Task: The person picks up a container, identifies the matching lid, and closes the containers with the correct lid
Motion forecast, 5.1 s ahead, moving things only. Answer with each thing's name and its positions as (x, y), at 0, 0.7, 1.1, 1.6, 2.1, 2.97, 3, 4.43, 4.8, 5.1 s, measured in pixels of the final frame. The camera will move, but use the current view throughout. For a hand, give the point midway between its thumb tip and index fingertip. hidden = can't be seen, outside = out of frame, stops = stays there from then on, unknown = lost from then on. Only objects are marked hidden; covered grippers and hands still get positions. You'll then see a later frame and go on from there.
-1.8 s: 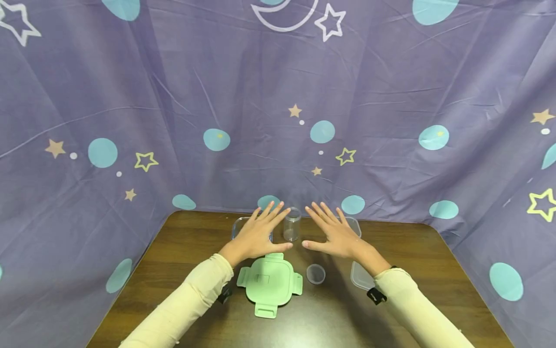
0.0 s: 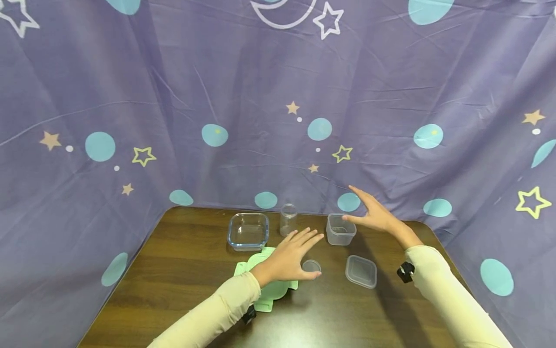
left hand: (315, 255) (339, 269) (347, 271) (355, 274) (355, 273) (354, 273) (354, 273) (349, 279) (347, 282) (346, 284)
right hand: (341, 202) (342, 216) (341, 219) (340, 221) (337, 224) stops

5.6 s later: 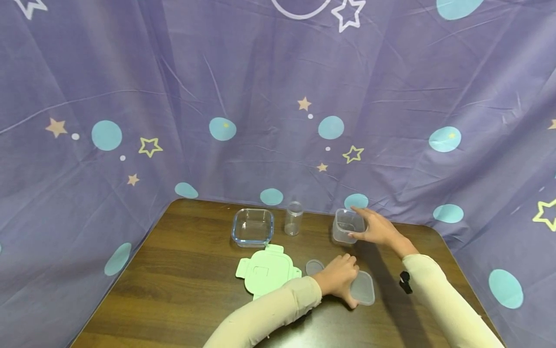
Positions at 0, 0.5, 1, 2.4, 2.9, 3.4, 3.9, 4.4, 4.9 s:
clear square plastic container: (348, 226) (353, 225) (351, 229) (349, 235) (347, 241) (335, 257) (328, 278) (326, 289) (323, 286)
translucent square plastic lid: (361, 288) (359, 287) (357, 288) (334, 260) (314, 242) (302, 235) stops
left hand: (348, 290) (346, 290) (345, 290) (326, 261) (306, 244) (295, 236) stops
right hand: (344, 221) (348, 220) (347, 223) (343, 230) (340, 237) (329, 252) (322, 272) (320, 280) (319, 281)

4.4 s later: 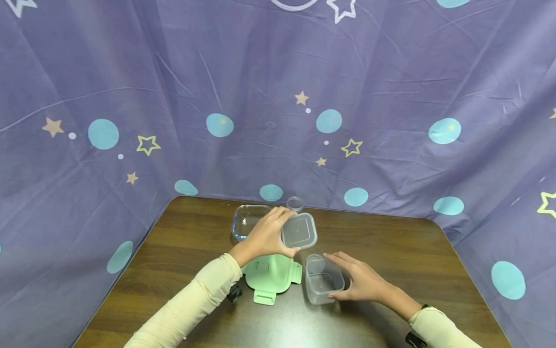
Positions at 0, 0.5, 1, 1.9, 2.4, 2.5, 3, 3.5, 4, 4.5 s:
clear square plastic container: (325, 284) (323, 281) (321, 280) (320, 279) (319, 276) stops
translucent square plastic lid: (299, 231) (298, 232) (297, 232) (296, 232) (298, 234) (299, 235) (303, 238) (304, 243) (309, 253) (312, 260)
left hand: (291, 232) (290, 233) (289, 234) (289, 233) (291, 235) (291, 236) (295, 239) (297, 245) (302, 254) (305, 261)

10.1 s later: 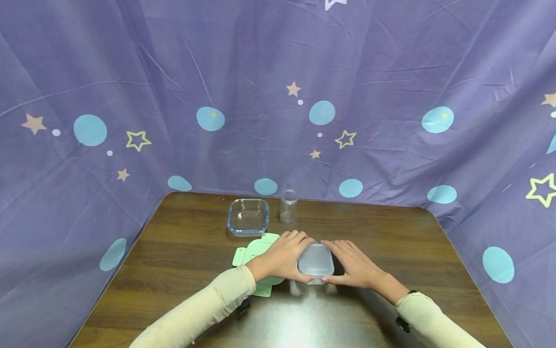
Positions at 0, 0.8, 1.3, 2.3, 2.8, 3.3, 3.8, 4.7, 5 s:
right hand: (316, 260) (314, 248) (302, 256) (299, 258) stops

